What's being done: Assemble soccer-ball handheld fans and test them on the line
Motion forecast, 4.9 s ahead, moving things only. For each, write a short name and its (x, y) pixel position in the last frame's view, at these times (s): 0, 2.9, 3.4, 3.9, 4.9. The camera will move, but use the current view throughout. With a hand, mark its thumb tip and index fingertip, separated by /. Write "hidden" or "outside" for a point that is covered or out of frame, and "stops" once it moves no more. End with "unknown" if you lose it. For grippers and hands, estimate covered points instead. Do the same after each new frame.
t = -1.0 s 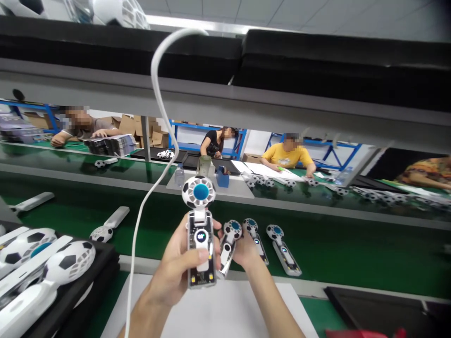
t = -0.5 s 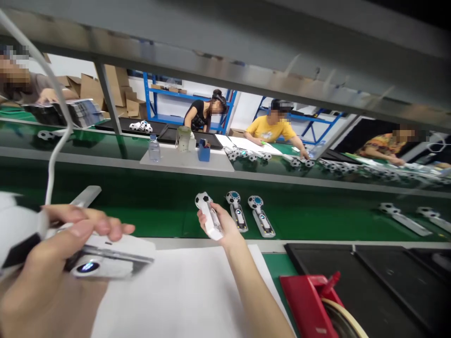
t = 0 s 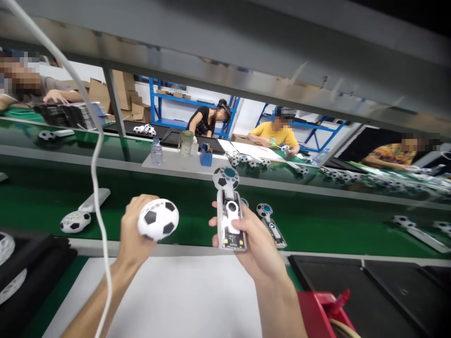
soccer-ball handheld fan: (156, 221) (145, 225) stops
soccer-ball handheld fan: (229, 211) hidden hidden (245, 205) (278, 209)
soccer-ball handheld fan: hidden (128, 194) (139, 196) (159, 204) (191, 229)
left hand: (162, 221)/(158, 208) (128, 190)/(136, 186) (138, 213)/(147, 183) (169, 223)/(166, 191) (200, 264)/(202, 219)

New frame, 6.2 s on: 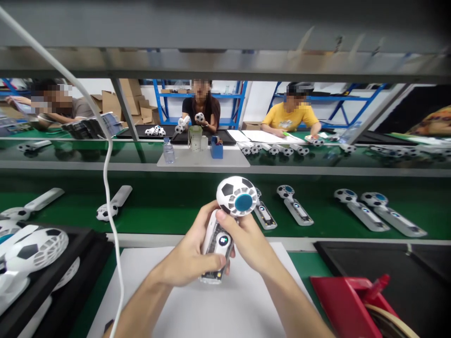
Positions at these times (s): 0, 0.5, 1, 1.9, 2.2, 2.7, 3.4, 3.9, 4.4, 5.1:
soccer-ball handheld fan: (224, 230) hidden hidden (228, 203) (336, 210) stops
soccer-ball handheld fan: (114, 204) (114, 204) (114, 204) (146, 202) (153, 209) (171, 228) (166, 222) (175, 227) (174, 225) (158, 227)
left hand: (233, 260)/(225, 204) (184, 201)/(181, 186) (148, 196)/(148, 190) (151, 211)/(146, 203) (157, 200)/(155, 197) (160, 197)/(171, 195) (176, 196)/(174, 189) (180, 206)/(179, 190) (180, 203)/(179, 185) (182, 201)/(170, 177)

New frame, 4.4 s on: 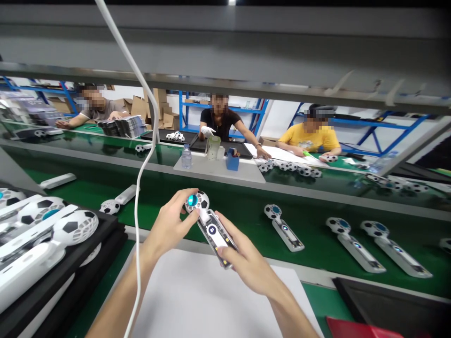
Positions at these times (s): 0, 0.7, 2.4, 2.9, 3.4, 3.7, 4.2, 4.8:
soccer-ball handheld fan: (209, 225) (207, 224) hidden hidden (311, 226) (266, 222) (254, 218) (272, 227)
soccer-ball handheld fan: (118, 200) (118, 200) (118, 200) (173, 199) (172, 205) (178, 212) (207, 226) (213, 235)
left hand: (198, 208)/(199, 190) (202, 206)/(193, 181) (185, 198)/(187, 190) (173, 203)/(173, 198) (169, 216)/(163, 210) (174, 207)/(171, 204) (191, 205)/(189, 206) (190, 202)/(192, 205)

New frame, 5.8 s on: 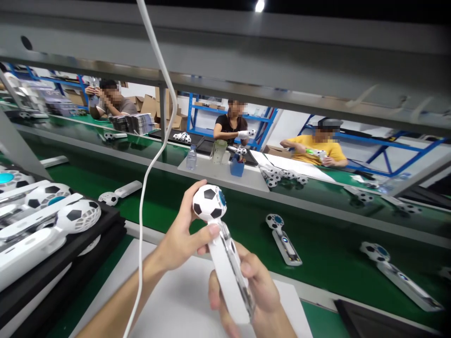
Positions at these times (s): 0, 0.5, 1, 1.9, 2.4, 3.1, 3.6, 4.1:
soccer-ball handheld fan: (222, 253) (221, 241) (223, 239) hidden hidden (262, 231) stops
soccer-ball handheld fan: hidden hidden hidden (210, 201) (210, 201) (208, 200) (220, 203) (222, 211)
left hand: (217, 222)/(204, 183) (212, 211)/(208, 182) (213, 211)/(211, 181) (206, 209)/(211, 203) (196, 220)/(201, 207) (192, 223)/(196, 205) (202, 224)/(205, 205) (206, 225)/(206, 212)
right hand: (235, 260)/(209, 244) (221, 275)/(214, 219) (219, 259)/(222, 217) unknown

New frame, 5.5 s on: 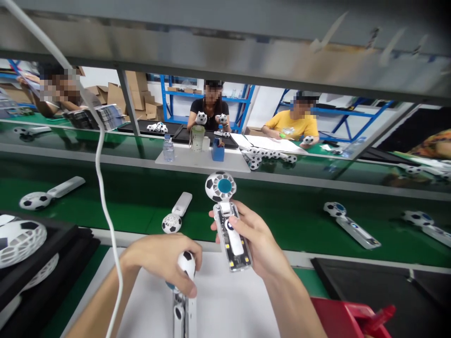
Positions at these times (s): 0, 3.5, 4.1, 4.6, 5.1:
soccer-ball handheld fan: (228, 223) hidden hidden outside outside
soccer-ball handheld fan: (185, 291) outside outside outside outside
left hand: (196, 298)/(196, 272) (226, 330)/(237, 290) (229, 326)/(237, 292) outside/(237, 294) (228, 336)/(243, 295)

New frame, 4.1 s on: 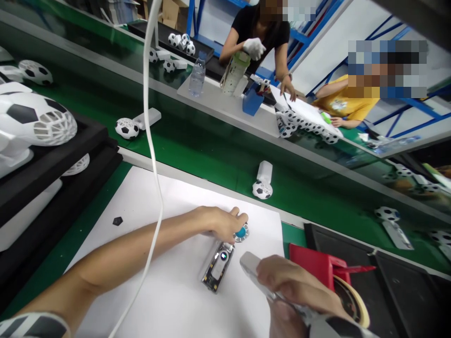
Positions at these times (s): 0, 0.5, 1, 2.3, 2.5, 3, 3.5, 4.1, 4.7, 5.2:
soccer-ball handheld fan: hidden (303, 290) (259, 265) (290, 257) stops
soccer-ball handheld fan: (223, 255) (223, 256) (224, 259) hidden (289, 184) (416, 137) stops
soccer-ball handheld fan: (263, 180) (263, 180) (263, 180) (263, 180) (263, 180) (290, 172) (303, 169) (268, 178) (384, 152) (351, 161)
soccer-ball handheld fan: (137, 123) (137, 123) (137, 123) (137, 123) (137, 123) (137, 123) (207, 124) (232, 132) hidden hidden
left hand: (235, 245)/(243, 227) (227, 259)/(242, 228) (235, 251)/(249, 231) (309, 205)/(302, 137) (269, 166)/(264, 118) (195, 153)/(194, 140) (204, 143)/(196, 122) (214, 146)/(211, 148) (256, 140)/(271, 137) (280, 168)/(271, 126)

